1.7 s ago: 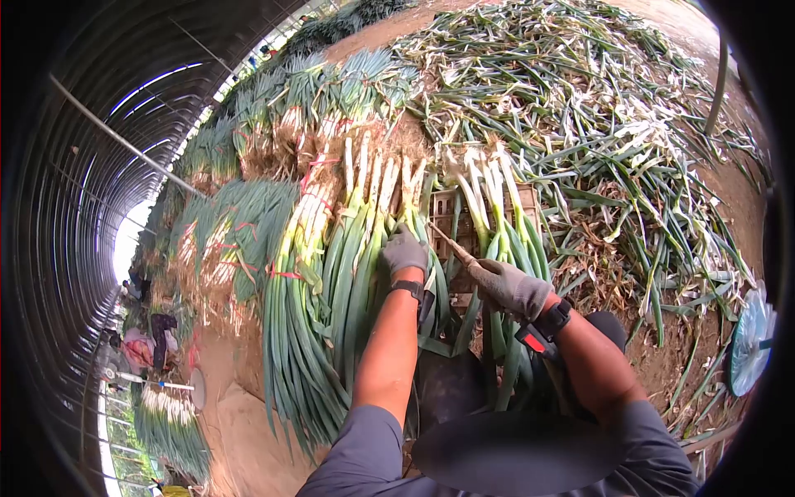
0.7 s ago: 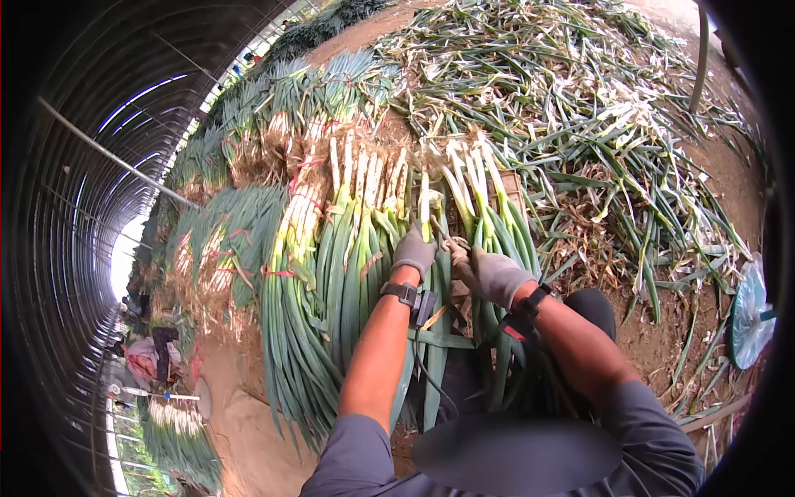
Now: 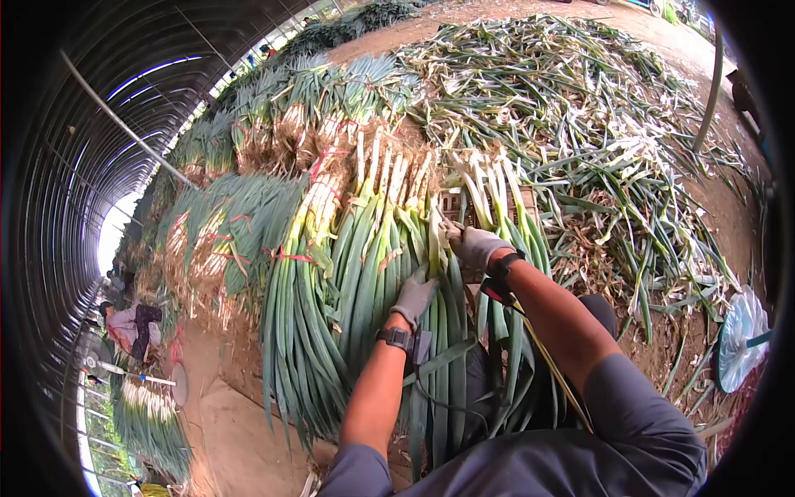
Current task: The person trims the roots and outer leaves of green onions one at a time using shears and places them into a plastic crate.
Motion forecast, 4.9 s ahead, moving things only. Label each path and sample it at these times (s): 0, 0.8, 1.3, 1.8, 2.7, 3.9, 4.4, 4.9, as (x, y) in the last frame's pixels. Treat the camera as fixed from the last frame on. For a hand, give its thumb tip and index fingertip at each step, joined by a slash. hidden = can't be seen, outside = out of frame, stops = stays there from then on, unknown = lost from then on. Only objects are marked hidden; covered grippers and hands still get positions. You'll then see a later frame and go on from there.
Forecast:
metal nozzle trimming tool with hose: (452, 232) (522, 213) (523, 210) (491, 231) (505, 206) (472, 231) (506, 214) (542, 202)
green onion: (437, 283) (448, 200) (493, 248) (493, 248) (493, 248) hidden hidden hidden
green onion: hidden hidden (395, 231) (406, 230) (444, 207) (454, 278) (454, 243) (489, 247)
left hand: (438, 278)/(431, 261) (450, 192)/(434, 172) (474, 236)/(466, 230) (413, 230)/(393, 220) (454, 198)/(431, 187) (464, 280)/(458, 259) (458, 236)/(442, 218) (481, 234)/(475, 227)
right hand: (450, 229)/(465, 246) (532, 215)/(531, 251) (535, 208)/(525, 250) (498, 234)/(496, 260) (517, 211)/(521, 248) (469, 227)/(478, 247) (514, 213)/(513, 244) (548, 209)/(545, 234)

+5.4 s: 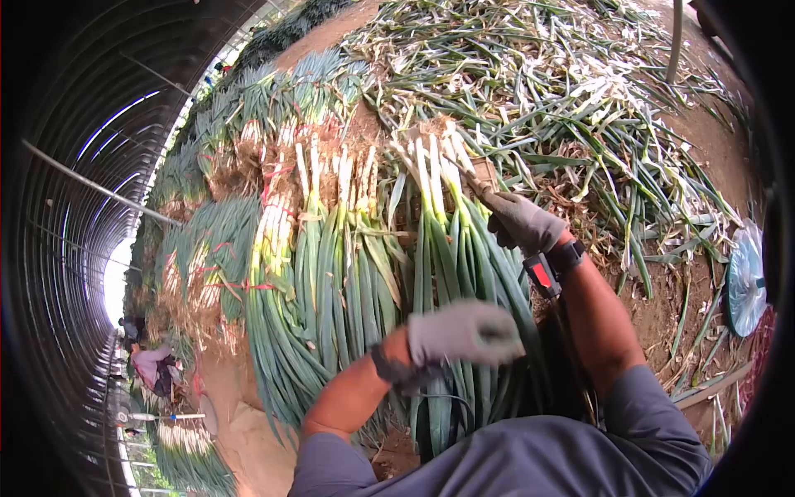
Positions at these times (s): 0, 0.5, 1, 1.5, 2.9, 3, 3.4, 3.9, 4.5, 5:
metal nozzle trimming tool with hose: (481, 190) (461, 208) (440, 215) (408, 234) (393, 245) (392, 247) (363, 240) (405, 222) (456, 191) (414, 232)
green onion: hidden hidden (337, 238) (341, 246) (372, 261) (371, 267) (363, 295) (357, 277) (446, 234) (438, 230)
left hand: (510, 357)/(510, 347) (391, 233)/(385, 207) (399, 270)/(397, 263) (343, 241)/(330, 239) (380, 259)/(368, 239) (380, 267)/(369, 250) (360, 280)/(375, 282) (364, 258)/(381, 256) (442, 220)/(440, 214) (362, 234)/(345, 230)
right hand: (486, 191)/(493, 221) (468, 212)/(481, 238) (445, 215)/(461, 242) (420, 238)/(432, 260) (396, 251)/(415, 263) (390, 252)/(413, 260) (352, 242)/(377, 246) (410, 225)/(422, 252) (468, 198)/(464, 219) (420, 239)/(435, 262)

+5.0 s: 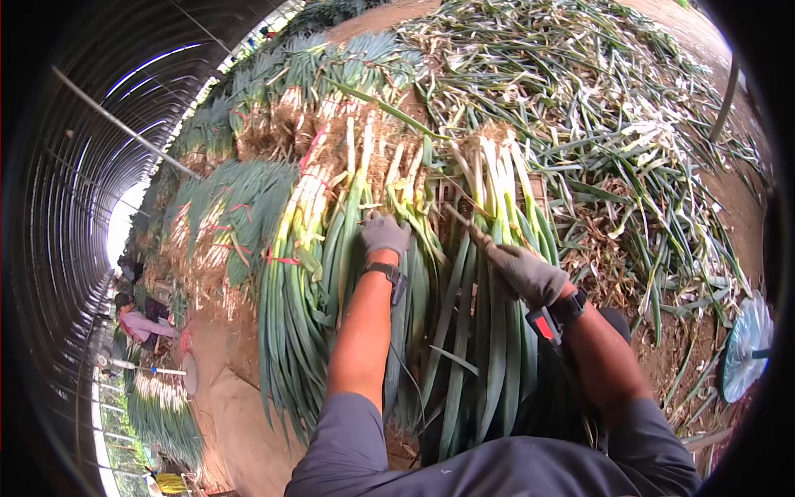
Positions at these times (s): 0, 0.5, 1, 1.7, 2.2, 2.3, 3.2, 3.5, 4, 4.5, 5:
metal nozzle trimming tool with hose: (479, 237) (459, 255) (452, 236) (431, 235) (477, 247) (514, 224) (467, 232) (476, 235) (464, 256) (443, 241) (441, 234)
green onion: (404, 234) (411, 236) (417, 238) (417, 281) (426, 261) (445, 217) (504, 223) stops
green onion: (355, 203) (355, 203) (355, 203) (355, 203) (355, 203) (355, 203) (368, 211) (422, 235) (423, 248) (413, 257) (418, 269)
left hand: (406, 225)/(388, 218) (420, 227)/(401, 223) (426, 229)/(410, 220) (417, 280)/(418, 275) (415, 258)/(412, 235) (442, 209)/(431, 182) (373, 209)/(358, 189) (437, 227)/(421, 222) (438, 244)/(415, 220) (428, 256)/(407, 233) (433, 269)/(410, 258)
right hand: (487, 246)/(492, 273) (468, 260)/(479, 284) (453, 243)/(459, 263) (421, 229)/(446, 254) (490, 252)/(485, 277) (528, 231)/(517, 255) (487, 244)/(489, 278) (486, 243)/(486, 269) (475, 270)/(488, 287) (439, 243)/(463, 265) (438, 231)/(456, 255)

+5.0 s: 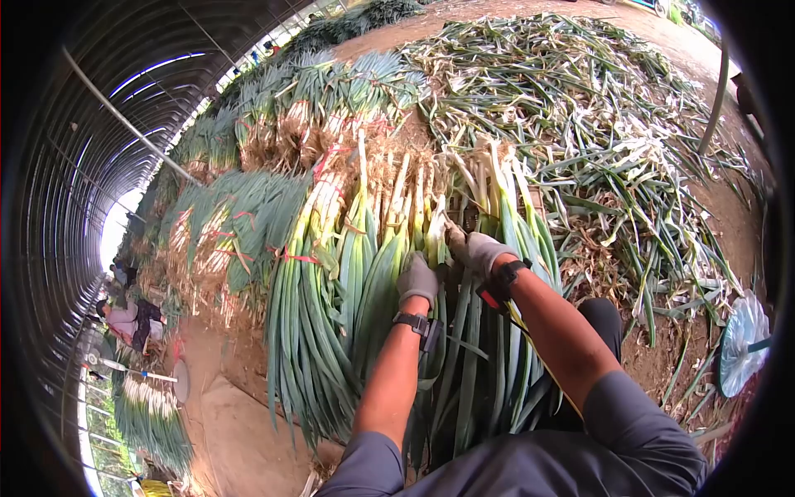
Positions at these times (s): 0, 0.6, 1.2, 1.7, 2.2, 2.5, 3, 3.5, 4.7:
metal nozzle trimming tool with hose: (453, 234) (487, 236) (556, 201) (552, 201) (543, 196) (529, 200) (527, 197) (508, 211) (513, 201)
green onion: (430, 268) (423, 248) (494, 230) (485, 231) (485, 231) (485, 231) (485, 231) (485, 231) hidden
slender green onion: (361, 224) (361, 224) (361, 224) (361, 224) (361, 224) (361, 224) (361, 224) (362, 229) (437, 150)
dry onion leaf strip: hidden hidden hidden hidden (500, 200) (464, 96) hidden hidden hidden
left hand: (444, 268)/(421, 258) (438, 248)/(419, 242) (486, 212)/(483, 210) (499, 169)/(496, 162) (500, 212)/(497, 210) (437, 115)/(432, 107) (422, 164)/(415, 148) (371, 226)/(361, 224) (455, 133)/(439, 118)
right hand: (452, 229)/(466, 254) (493, 238)/(495, 272) (562, 207)/(548, 231) (557, 209)/(542, 242) (543, 204)/(535, 232) (537, 208)/(527, 239) (538, 207)/(522, 226) (522, 215)/(520, 253) (525, 214)/(512, 230)

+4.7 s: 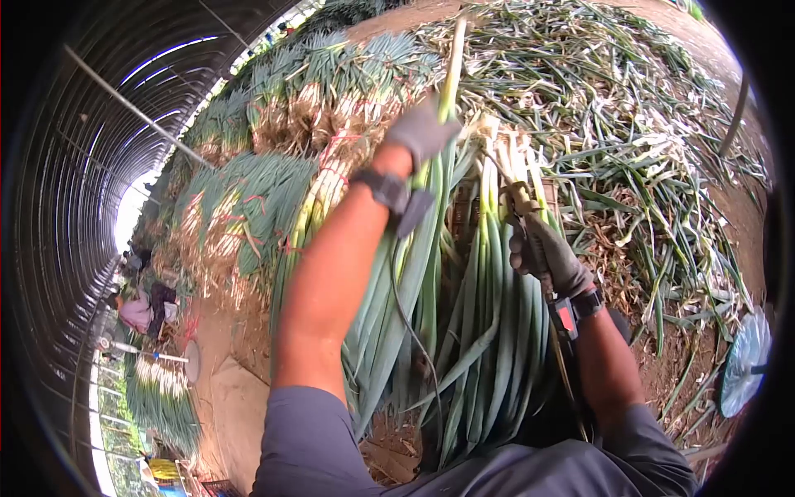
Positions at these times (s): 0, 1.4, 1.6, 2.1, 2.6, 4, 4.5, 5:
metal nozzle trimming tool with hose: (519, 200) (446, 235) (443, 228) (449, 223) (483, 228) (482, 242) (463, 246) (472, 255)
slender green onion: (437, 143) (439, 257) (433, 266) (427, 281) (432, 245) (480, 227) hidden hidden
green onion: hidden hidden hidden hidden hidden (374, 251) (370, 206) (415, 224)
left hand: (457, 125)/(441, 108) (436, 255)/(435, 239) (430, 260)/(434, 251) (424, 273)/(436, 272) (429, 229)/(444, 220) (387, 243)/(384, 240) (376, 199)/(373, 193) (428, 213)/(419, 205)
right hand: (532, 216)/(517, 231) (440, 241)/(465, 258) (438, 230)/(461, 248) (444, 228)/(464, 243) (496, 236)/(499, 266) (497, 254)/(496, 274) (478, 254)/(475, 278) (485, 266)/(484, 293)

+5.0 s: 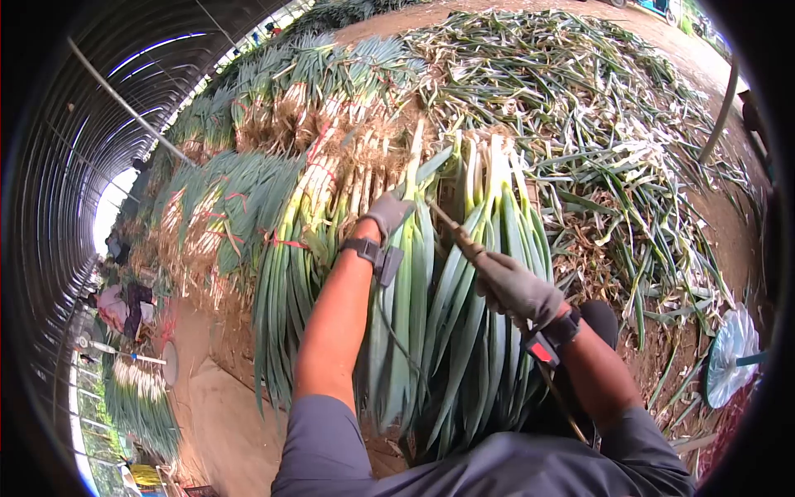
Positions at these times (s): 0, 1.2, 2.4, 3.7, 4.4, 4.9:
metal nozzle trimming tool with hose: (466, 242) (424, 212) (529, 183) (449, 237) (453, 235) (445, 237)
green onion: (409, 214) (400, 267) (498, 226) (483, 225) stops
green onion: hidden hidden hidden (407, 238) (355, 149) (383, 200)
left hand: (419, 206)/(409, 200) (406, 263)/(397, 246) (492, 213)/(490, 208) (420, 234)/(403, 232) (363, 133)/(369, 132) (385, 189)/(375, 173)
right hand: (479, 251)/(477, 279) (414, 205)/(433, 232) (538, 185)/(526, 202) (454, 235)/(461, 269) (456, 234)/(469, 273) (456, 245)/(458, 280)

